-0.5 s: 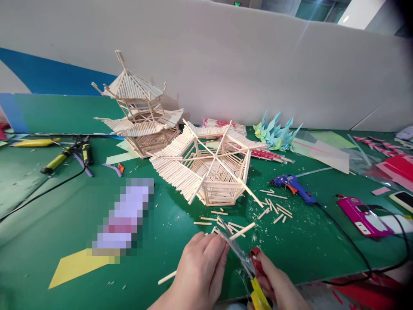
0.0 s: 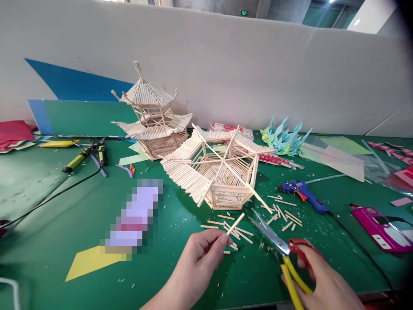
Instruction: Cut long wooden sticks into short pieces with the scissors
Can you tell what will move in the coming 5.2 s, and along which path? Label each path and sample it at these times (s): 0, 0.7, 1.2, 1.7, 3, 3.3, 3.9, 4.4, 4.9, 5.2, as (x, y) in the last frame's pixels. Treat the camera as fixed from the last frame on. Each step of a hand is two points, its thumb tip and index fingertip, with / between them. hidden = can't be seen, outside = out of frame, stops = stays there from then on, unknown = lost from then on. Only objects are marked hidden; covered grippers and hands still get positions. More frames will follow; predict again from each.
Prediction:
scissors with red and yellow handles: (285, 250) (296, 247) stops
long wooden stick: (226, 236) (184, 299) hidden hidden (224, 270) (225, 262) (225, 259) (220, 275) (227, 254) (228, 250)
left hand: (230, 234)/(232, 253) (247, 292)/outside unknown
right hand: (286, 278)/(288, 250) (258, 295)/(265, 302) unknown

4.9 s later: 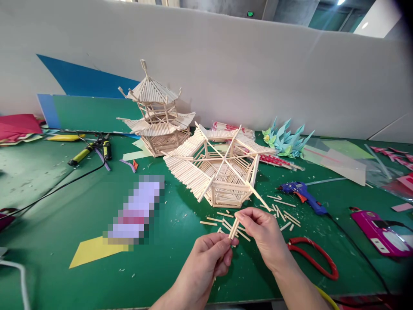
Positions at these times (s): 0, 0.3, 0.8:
long wooden stick: (225, 248) (226, 244) (216, 233)
short wooden stick piece: (235, 230) (234, 229) (243, 221)
left hand: (234, 238)/(241, 246) (234, 235)/(240, 245) (221, 231)/(227, 239)
right hand: (237, 214)/(237, 221) (236, 213)/(236, 221) (247, 209)/(244, 216)

